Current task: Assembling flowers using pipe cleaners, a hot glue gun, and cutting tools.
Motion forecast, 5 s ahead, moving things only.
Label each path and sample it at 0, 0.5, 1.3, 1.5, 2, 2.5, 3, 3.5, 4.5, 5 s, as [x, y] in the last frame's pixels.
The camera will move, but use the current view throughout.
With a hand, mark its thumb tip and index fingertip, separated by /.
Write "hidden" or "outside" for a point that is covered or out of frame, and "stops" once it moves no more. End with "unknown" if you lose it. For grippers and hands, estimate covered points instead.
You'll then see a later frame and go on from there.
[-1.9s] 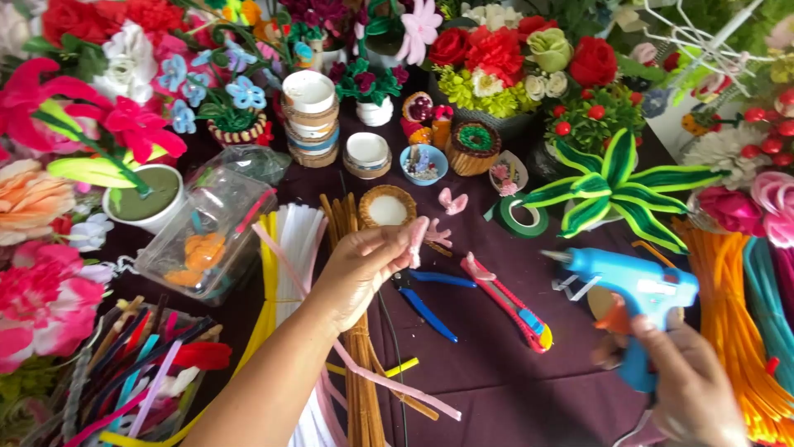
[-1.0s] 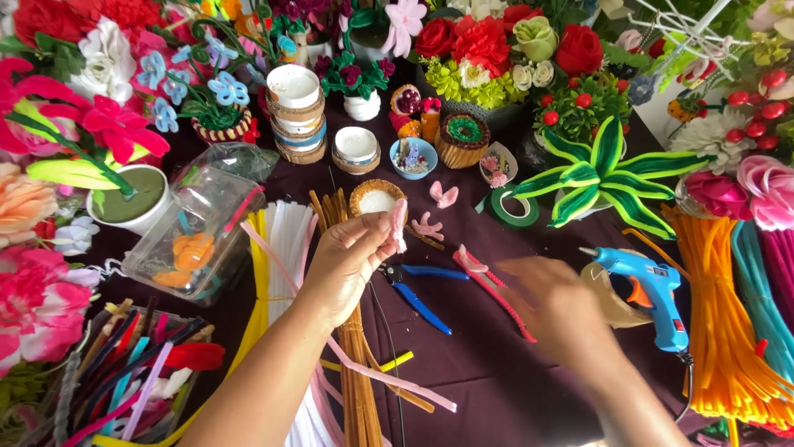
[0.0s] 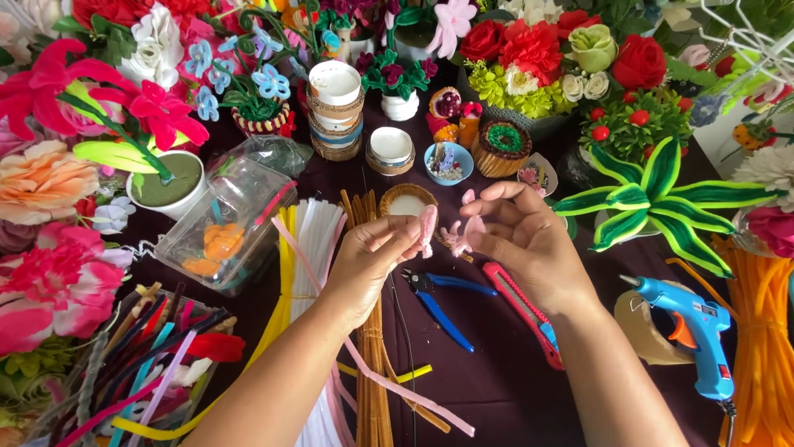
pink pipe cleaner petal: [473, 231] [467, 232] [459, 235] [456, 227] [448, 226] [450, 221] [451, 223] [451, 223] [449, 223] [460, 222]
left hand: [427, 223]/[434, 222] [418, 222]/[426, 219] [416, 223]/[423, 218] [422, 227]/[426, 221] [424, 226]/[426, 219] [427, 231]/[428, 222] [426, 230]/[425, 222] [428, 232]/[427, 221] [427, 232]/[426, 219] [439, 239]/[433, 227]
right hand: [471, 245]/[482, 195] [459, 287]/[450, 240] [454, 253]/[449, 242] [451, 244]/[447, 234] [429, 242]/[434, 237] [435, 241]/[439, 239] [436, 240]/[441, 237] [435, 239]/[437, 236] [437, 238]/[438, 236] [440, 237]/[444, 237]

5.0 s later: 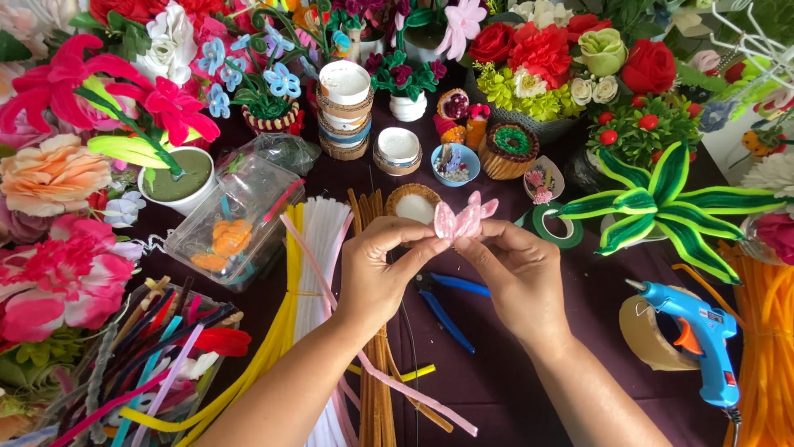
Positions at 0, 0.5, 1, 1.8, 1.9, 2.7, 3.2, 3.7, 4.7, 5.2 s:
pink pipe cleaner flower piece: [444, 221] [443, 225] [452, 220] [444, 220] [448, 220] [428, 215] [437, 224] [441, 224] [428, 216] [428, 211]
pink pipe cleaner petal: [466, 222] [465, 226] [473, 220] [467, 223] [471, 222] [445, 211] [454, 227] [459, 229] hidden hidden
left hand: [444, 239]/[439, 227] [439, 240]/[436, 237] [444, 239]/[437, 219] [440, 236]/[440, 227] [437, 235]/[434, 217] [432, 229]/[432, 221] [442, 235]/[440, 224] [440, 239]/[436, 233] [422, 233]/[428, 227] [422, 229]/[424, 227]
right hand: [446, 237]/[450, 237] [451, 241]/[453, 240] [456, 233]/[457, 231] [448, 237]/[450, 235] [451, 235]/[453, 233] [453, 239]/[453, 232] [444, 242]/[449, 238] [451, 238]/[455, 235] [635, 292]/[637, 284] [701, 350]/[711, 360]

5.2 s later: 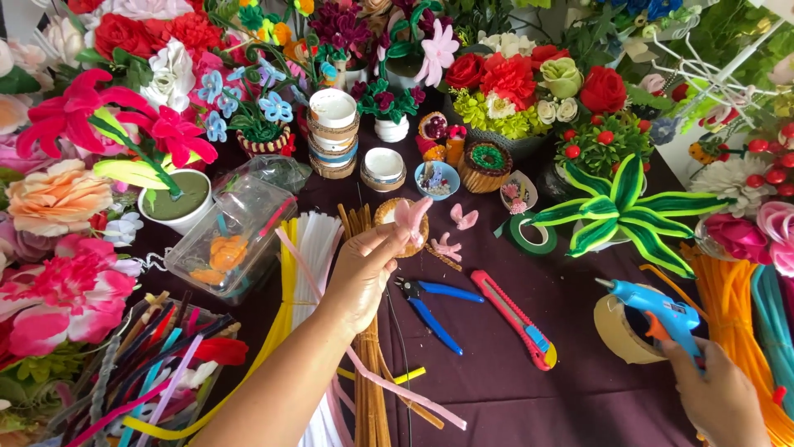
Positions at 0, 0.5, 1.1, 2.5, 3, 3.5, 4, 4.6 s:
blue hot glue gun: [664, 314] [599, 288] [491, 260] [489, 259] [490, 257] [489, 261] [626, 310] [667, 315]
right hand: [667, 340]/[678, 350] [588, 333]/[584, 305] [488, 289]/[498, 260] [488, 288]/[496, 258] [489, 288]/[498, 258] [491, 288]/[493, 260] [638, 342]/[618, 332] [666, 326]/[687, 345]

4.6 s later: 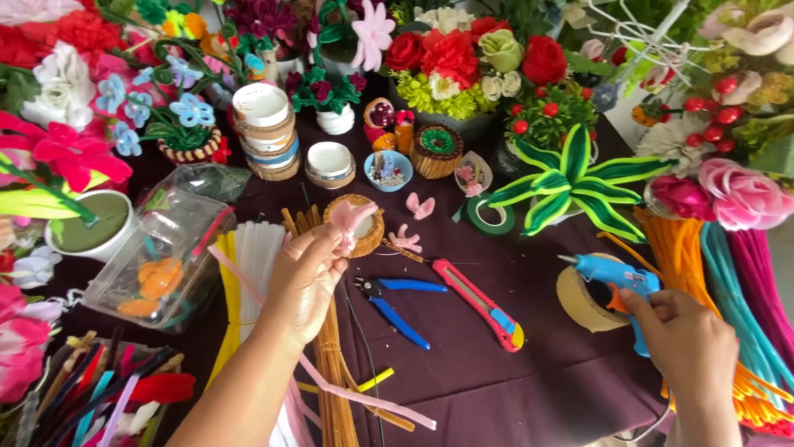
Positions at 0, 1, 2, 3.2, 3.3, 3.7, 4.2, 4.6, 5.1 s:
blue hot glue gun: [623, 283] [601, 285] stops
pink pipe cleaner flower piece: [350, 221] [349, 217] [336, 210] [342, 210] [342, 210] [341, 211] [344, 210] [343, 208] [350, 210]
pink pipe cleaner petal: [407, 237] [390, 234] [359, 202] [359, 207] [359, 209] [355, 213] [358, 212] [359, 209] [366, 211]
left hand: [338, 233]/[344, 230] [345, 228]/[349, 224] [334, 224]/[330, 213] [345, 229]/[336, 220] stops
right hand: [624, 293]/[645, 307] [391, 235]/[400, 242] [359, 213]/[363, 210] [360, 223]/[361, 217] [358, 227]/[358, 220] [351, 228]/[351, 222] [353, 228]/[355, 217] [358, 231]/[360, 223] [360, 226]/[359, 221]

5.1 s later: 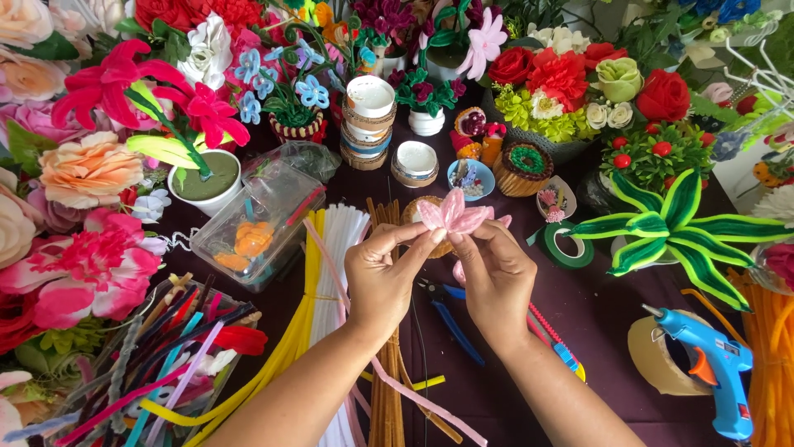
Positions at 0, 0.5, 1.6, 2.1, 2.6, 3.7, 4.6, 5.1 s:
blue hot glue gun: [716, 351] [716, 351] [716, 351] [716, 351] [711, 355] [559, 309] [521, 301] [521, 303]
pink pipe cleaner flower piece: [449, 215] [449, 216] [432, 221] [427, 217] [430, 218] [439, 234] stops
left hand: [443, 235]/[434, 221] [442, 236]/[433, 223] [452, 222]/[452, 217] [422, 223]/[426, 223] [427, 225]/[431, 219] [430, 232]/[447, 221] [434, 227]/[442, 242] [431, 228]/[448, 224]
right hand: [455, 232]/[454, 227] [448, 233]/[450, 229] [438, 251]/[454, 215] [628, 351]/[637, 340] [713, 395]/[755, 402] [547, 344]/[565, 300] [512, 329]/[539, 296] [511, 333]/[535, 297]

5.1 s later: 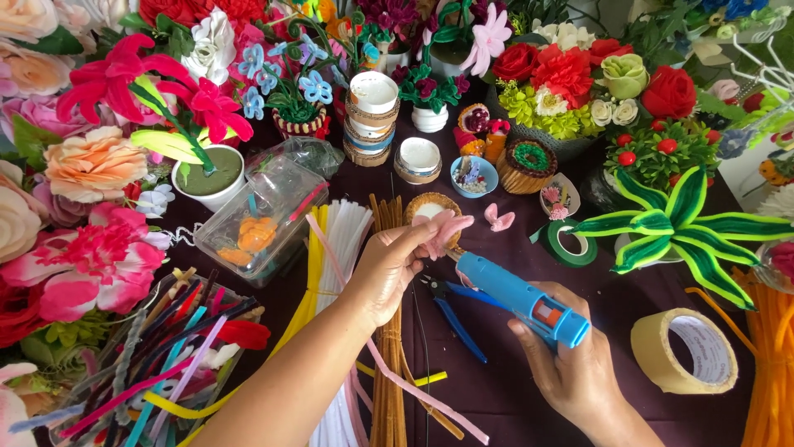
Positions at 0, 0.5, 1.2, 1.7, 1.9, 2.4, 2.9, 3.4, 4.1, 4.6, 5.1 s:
blue hot glue gun: [526, 298] [528, 302] [527, 303] [532, 302] [531, 298] [677, 335] [727, 344] [717, 341] stops
pink pipe cleaner flower piece: [444, 231] [445, 230] [446, 231] [447, 232] [447, 233] [445, 230] [441, 231] [447, 228] [436, 214] [445, 219] [448, 220]
pink pipe cleaner petal: [466, 273] [466, 273] [466, 273] [466, 273] [466, 273] [466, 273] [466, 273] [466, 273] [474, 247] [482, 225] [479, 228]
left hand: [436, 223]/[453, 219] [438, 223]/[456, 219] [437, 225]/[456, 219] [441, 223]/[460, 221] [439, 225]/[457, 219] [433, 227]/[433, 244] [430, 227]/[428, 239] [454, 219]/[450, 238] [443, 220]/[440, 216] [450, 228]/[446, 227] [455, 228]/[451, 228]
right hand: [516, 329]/[540, 293] [520, 332]/[544, 296] [518, 333]/[542, 293] [524, 332]/[543, 298] [521, 328]/[542, 290] [676, 359]/[650, 342] [716, 348]/[734, 409] [514, 297]/[514, 288] [470, 273]/[474, 271] [487, 234]/[484, 235] [481, 234]/[481, 236]

